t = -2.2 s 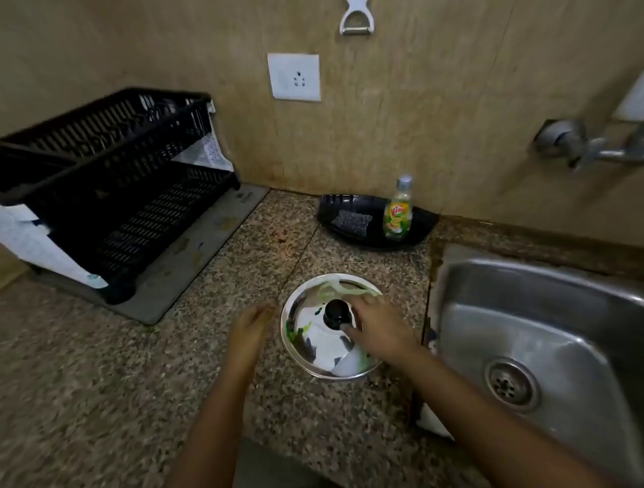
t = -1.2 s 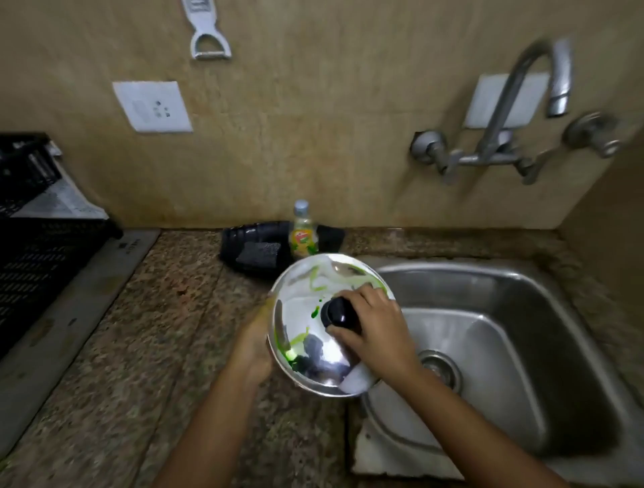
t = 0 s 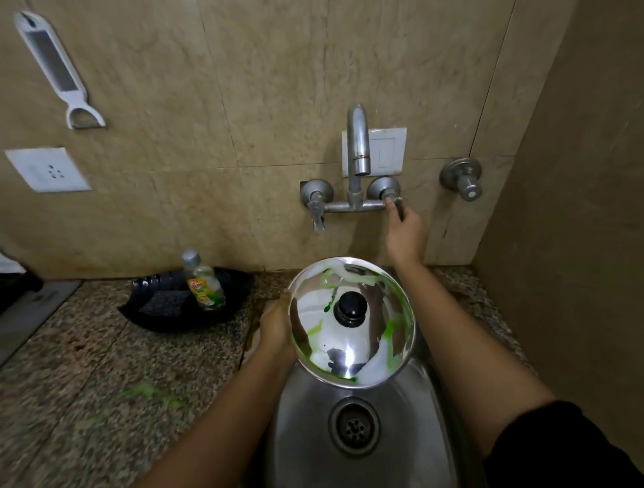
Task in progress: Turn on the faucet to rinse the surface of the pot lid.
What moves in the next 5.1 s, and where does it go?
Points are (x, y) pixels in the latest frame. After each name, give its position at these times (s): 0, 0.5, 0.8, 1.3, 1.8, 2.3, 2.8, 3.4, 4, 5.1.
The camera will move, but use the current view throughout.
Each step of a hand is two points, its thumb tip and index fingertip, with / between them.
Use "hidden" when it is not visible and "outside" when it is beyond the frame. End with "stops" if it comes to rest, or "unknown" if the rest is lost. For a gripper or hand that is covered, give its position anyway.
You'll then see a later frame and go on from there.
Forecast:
steel pot lid with black knob: (351, 322) (357, 322) (358, 304) (369, 304) (380, 296) (367, 323) (373, 322) (370, 315) (356, 303) (361, 310)
left hand: (290, 292)/(302, 297) (295, 291)/(312, 298) (297, 284)/(313, 290) (307, 286)/(324, 286) (319, 272)/(337, 279) (315, 280)/(328, 287) (324, 276)/(338, 285) (317, 279)/(331, 282) (304, 279)/(317, 282) (308, 266)/(321, 286)
right hand: (391, 198)/(384, 210) (388, 223)/(385, 230) (326, 331)/(335, 308) (336, 316)/(332, 294) (344, 307)/(338, 287) (368, 271)/(358, 259) (347, 277)/(339, 260) (349, 270)/(340, 258) (380, 247)/(374, 235) (358, 261)/(361, 241)

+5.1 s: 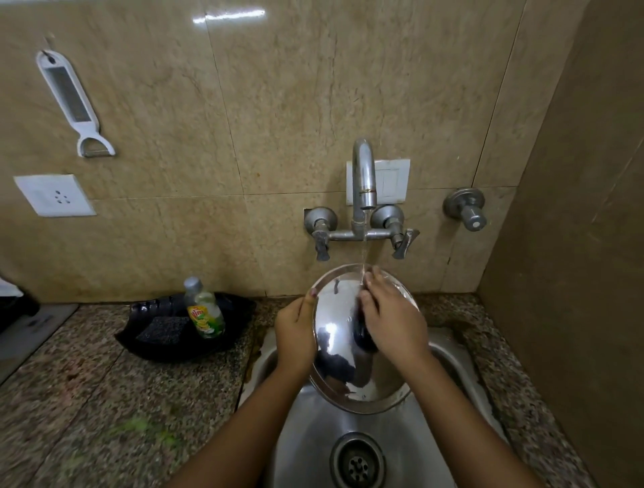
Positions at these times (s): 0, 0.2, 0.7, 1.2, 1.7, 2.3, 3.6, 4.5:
steel pot lid with black knob: (365, 339) (367, 332) (365, 348) (357, 347) (335, 333) (350, 355) (368, 335) (374, 341)
left hand: (310, 292)/(323, 314) (309, 287)/(322, 310) (327, 285)/(328, 311) (307, 293)/(315, 318) (274, 299)/(287, 314) (281, 321)/(315, 336) (303, 306)/(328, 319) (305, 306)/(331, 319)
right hand: (362, 288)/(364, 267) (342, 287)/(337, 264) (373, 277)/(359, 269) (368, 307)/(356, 281) (396, 362)/(379, 339) (369, 303)/(366, 296) (326, 365)/(316, 326) (333, 319)/(337, 283)

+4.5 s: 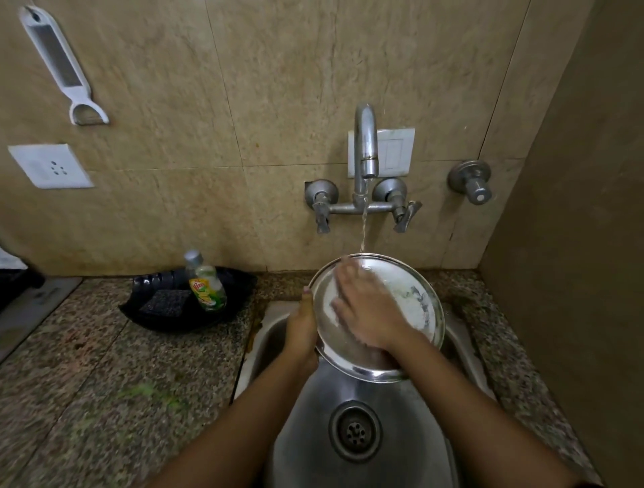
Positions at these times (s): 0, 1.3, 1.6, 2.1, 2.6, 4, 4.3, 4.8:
steel pot lid with black knob: (375, 318) (354, 315) (364, 317) (361, 297) (359, 309) (357, 320) (356, 316) (353, 316)
left hand: (307, 283)/(332, 297) (336, 280)/(336, 273) (346, 282)/(349, 273) (327, 273)/(327, 270) (336, 273)/(338, 267) (347, 273)/(348, 273) (334, 269)/(338, 275) (302, 268)/(317, 283)
right hand: (335, 296)/(340, 261) (355, 244)/(366, 261) (341, 254)/(342, 260) (369, 229)/(375, 248) (357, 237)/(364, 249) (338, 255)/(340, 255) (358, 246)/(361, 252) (391, 258)/(391, 279)

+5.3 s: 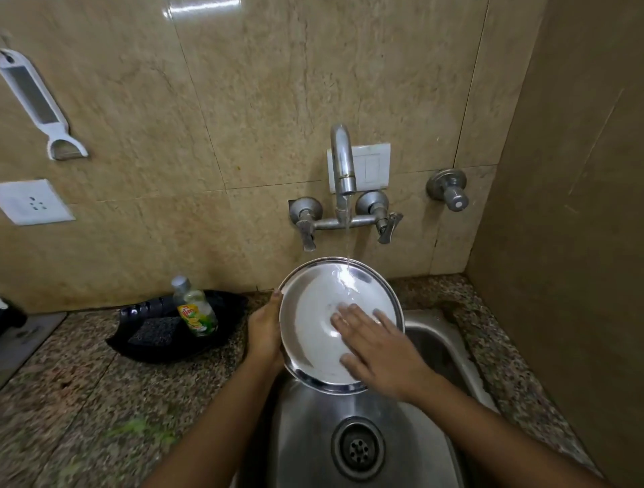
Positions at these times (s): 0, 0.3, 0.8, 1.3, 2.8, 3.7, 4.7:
steel pot lid with black knob: (340, 325) (361, 325) (340, 314) (340, 331) (349, 328) (334, 312) (355, 339)
left hand: (283, 291)/(298, 304) (301, 290)/(317, 297) (287, 287)/(302, 301) (287, 293)/(299, 309) (315, 278)/(317, 294) (279, 302)/(296, 302) (309, 292)/(325, 300)
right hand: (343, 353)/(338, 310) (318, 287)/(330, 250) (352, 300)/(359, 265) (337, 399)/(318, 346) (323, 263)/(335, 267) (388, 275)/(379, 268) (371, 287)/(369, 285)

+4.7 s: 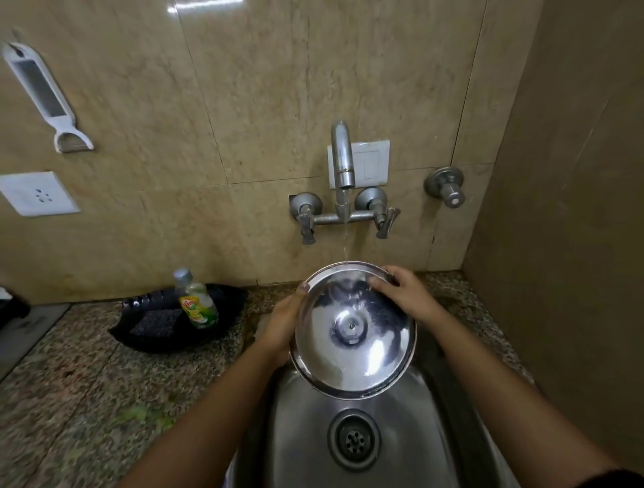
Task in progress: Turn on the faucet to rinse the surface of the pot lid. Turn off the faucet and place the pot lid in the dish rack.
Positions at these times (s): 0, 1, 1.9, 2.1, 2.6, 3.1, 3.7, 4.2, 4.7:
steel pot lid with black knob: (352, 330) (354, 335) (348, 326) (350, 314) (341, 309) (356, 298) (348, 310) (339, 321) (327, 302)
left hand: (309, 283)/(324, 292) (327, 295)/(332, 297) (297, 283)/(318, 302) (297, 278)/(318, 294) (284, 285)/(306, 301) (297, 282)/(320, 287) (298, 281)/(310, 288) (288, 285)/(299, 299) (267, 281)/(282, 286)
right hand: (369, 280)/(367, 277) (339, 263)/(339, 271) (366, 294)/(381, 262) (306, 330)/(305, 285) (353, 331)/(332, 317) (394, 288)/(386, 283) (400, 254)/(403, 242) (373, 227)/(386, 221) (385, 257)/(372, 259)

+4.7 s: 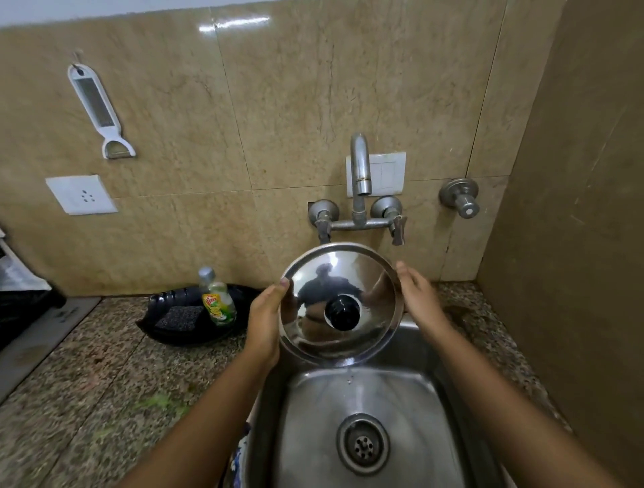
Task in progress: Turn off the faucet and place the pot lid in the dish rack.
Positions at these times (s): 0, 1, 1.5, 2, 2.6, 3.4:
steel pot lid with black knob: (341, 304) (326, 278) (146, 260) outside outside outside
left hand: (286, 281)/(299, 287) (259, 276)/(279, 277) (62, 266)/(75, 260) outside outside outside
right hand: (398, 263)/(386, 266) (386, 246)/(376, 250) (207, 242)/(192, 244) (0, 189)/outside outside outside

